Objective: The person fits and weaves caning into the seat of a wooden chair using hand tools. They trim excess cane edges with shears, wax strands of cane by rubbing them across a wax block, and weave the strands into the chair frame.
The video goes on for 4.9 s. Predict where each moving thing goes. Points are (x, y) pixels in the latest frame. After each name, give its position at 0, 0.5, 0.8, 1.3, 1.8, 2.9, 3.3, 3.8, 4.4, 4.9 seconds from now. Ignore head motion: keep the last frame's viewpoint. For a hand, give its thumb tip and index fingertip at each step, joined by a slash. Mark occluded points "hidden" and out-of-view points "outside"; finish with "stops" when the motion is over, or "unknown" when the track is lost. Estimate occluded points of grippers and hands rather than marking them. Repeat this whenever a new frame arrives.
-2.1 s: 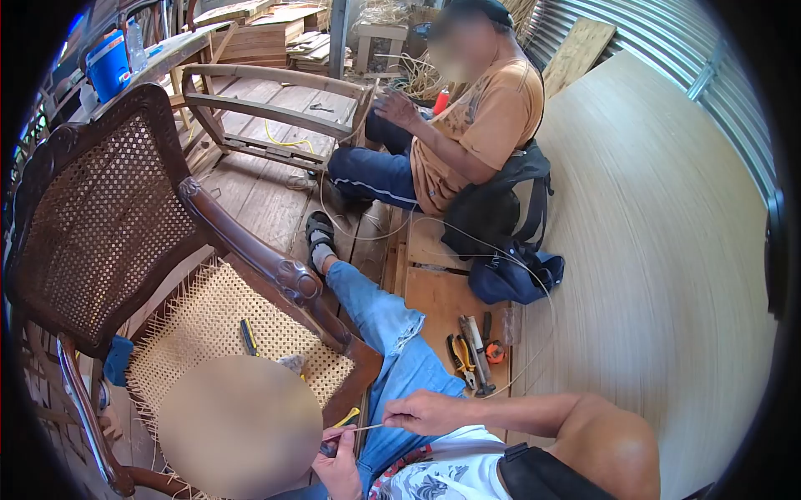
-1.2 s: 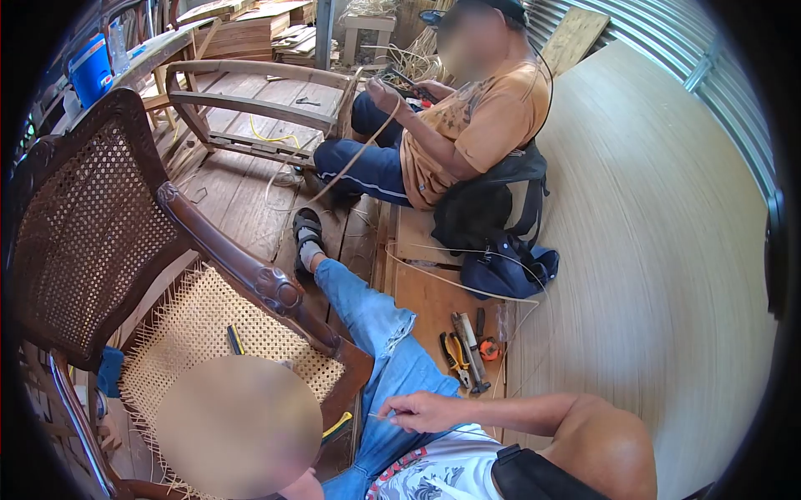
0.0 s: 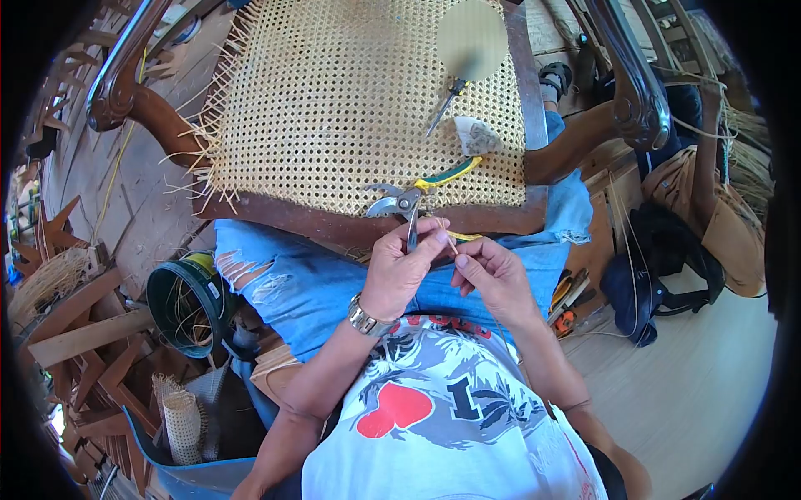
yellow and green pruning shears: (418, 199) (418, 199) (418, 199) (418, 199) (418, 199) (453, 232) (390, 272) (389, 283) (413, 186) (413, 186)
long thin cane strand: (453, 247) (438, 243) (444, 266) (442, 290) (397, 263) (410, 293) (352, 308) (352, 317) (406, 319) (454, 320)
small metal knife: (412, 232) (400, 246) (392, 245) (347, 246) (361, 268) (338, 254) (305, 288) (300, 294) (308, 277) (364, 273)
left hand: (442, 235)/(444, 222) (432, 246)/(433, 244) (419, 244)/(422, 244) (375, 239)/(375, 236) (390, 267)/(391, 250) (362, 250)/(369, 241) (329, 276)/(333, 276) (325, 285)/(330, 283) (332, 268)/(329, 272) (395, 261)/(389, 253)
right hand: (460, 258)/(453, 256) (440, 252)/(439, 242) (456, 261)/(457, 259) (545, 273)/(543, 259) (410, 275)/(407, 284) (447, 290)/(433, 226) (393, 327)/(364, 282) (389, 335)/(364, 289) (384, 270)/(395, 208) (417, 280)/(415, 277)

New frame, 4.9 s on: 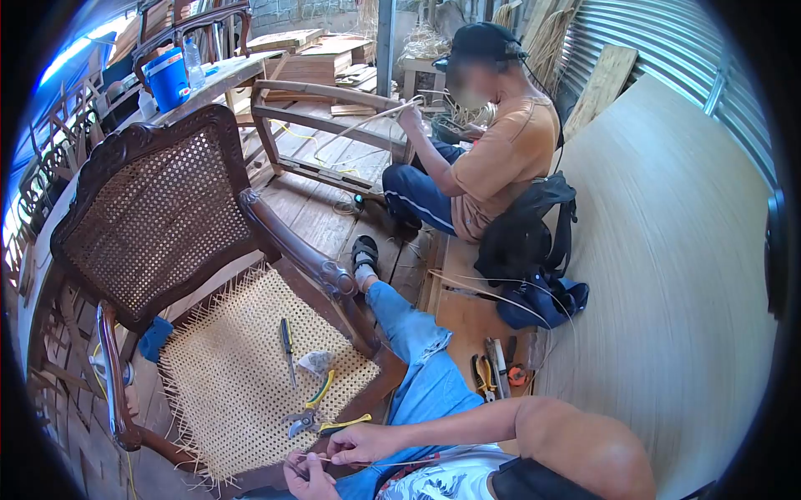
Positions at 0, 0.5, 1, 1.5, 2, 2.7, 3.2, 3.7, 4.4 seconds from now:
long thin cane strand: (376, 462) (379, 474) (377, 453) (376, 448) (348, 453) (310, 456) (335, 460) (305, 461) (289, 499)
small metal knife: (298, 470) (309, 467) (263, 493) outside outside (288, 471) hidden hidden hidden
left hand: (305, 456)/(305, 455) (304, 455)/(303, 458) (267, 479)/(270, 481) (264, 494)/(261, 497) outside (297, 456)/(293, 453) outside outside outside
right hand: (332, 458)/(337, 459) (324, 472)/(333, 473) (355, 447)/(358, 447) (351, 444)/(350, 442) outside (319, 458)/(324, 459) (407, 403)/(413, 400) (434, 358)/(439, 352) (290, 491)/(290, 486)

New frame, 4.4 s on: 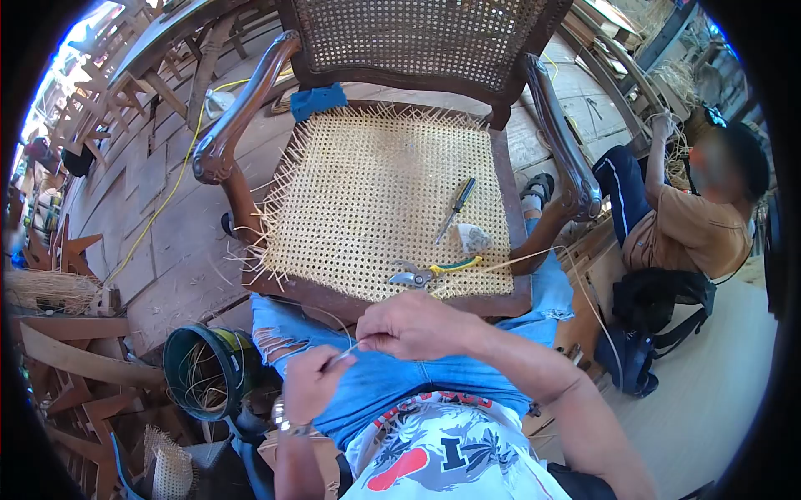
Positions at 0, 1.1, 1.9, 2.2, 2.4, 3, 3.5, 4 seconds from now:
long thin cane strand: (353, 347) (237, 274) (364, 136) (290, 273) (311, 251) (385, 181) (319, 295) (349, 303)
small metal knife: hidden hidden hidden hidden hidden (365, 249) (291, 337) (325, 331)
left hand: (340, 364)/(334, 356) (180, 358)/(187, 359) (254, 359)/(260, 371) (283, 304)/(284, 317) (308, 264)/(306, 275) (376, 250)/(373, 267) (309, 327)/(314, 332) (334, 329)/(335, 329)
right hand: (372, 343)/(372, 337) (420, 134)/(422, 119) (387, 131)/(391, 138) (432, 107)/(450, 99) (430, 113)/(445, 97) (375, 204)/(367, 221) (375, 173)/(396, 152) (364, 289)/(363, 278)

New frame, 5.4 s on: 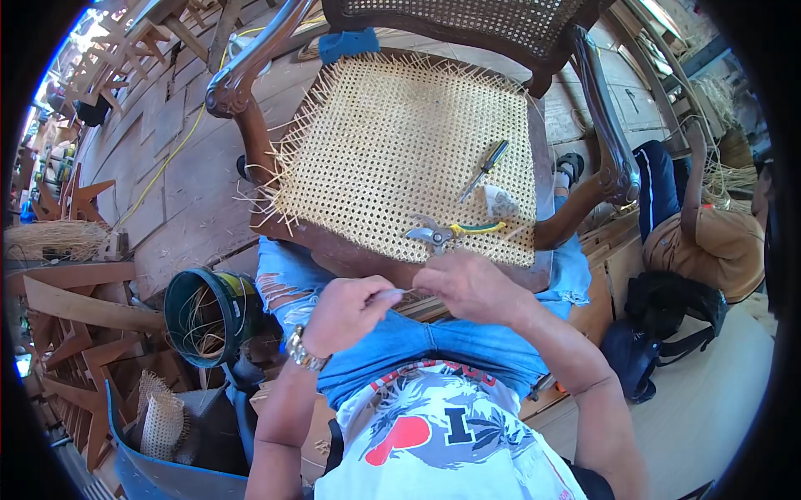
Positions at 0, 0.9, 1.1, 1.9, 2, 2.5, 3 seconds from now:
long thin cane strand: (411, 290) (541, 80) (552, 68) (586, 127) (579, 128) (568, 136) (577, 136)
small metal knife: (376, 297) (178, 243) hidden hidden hidden hidden hidden
left hand: (393, 294)/(386, 295) (198, 227)/(175, 224) (250, 146)/(219, 138) (256, 97)/(241, 99) (254, 99)/(240, 101) (257, 94)/(244, 96) (257, 101)/(234, 102)
right hand: (438, 286)/(435, 280) (548, 53)/(546, 57) (574, 46)/(568, 46) (648, 163)/(645, 152) (648, 161)/(645, 149) (638, 146)/(629, 137) (620, 132)/(612, 127)

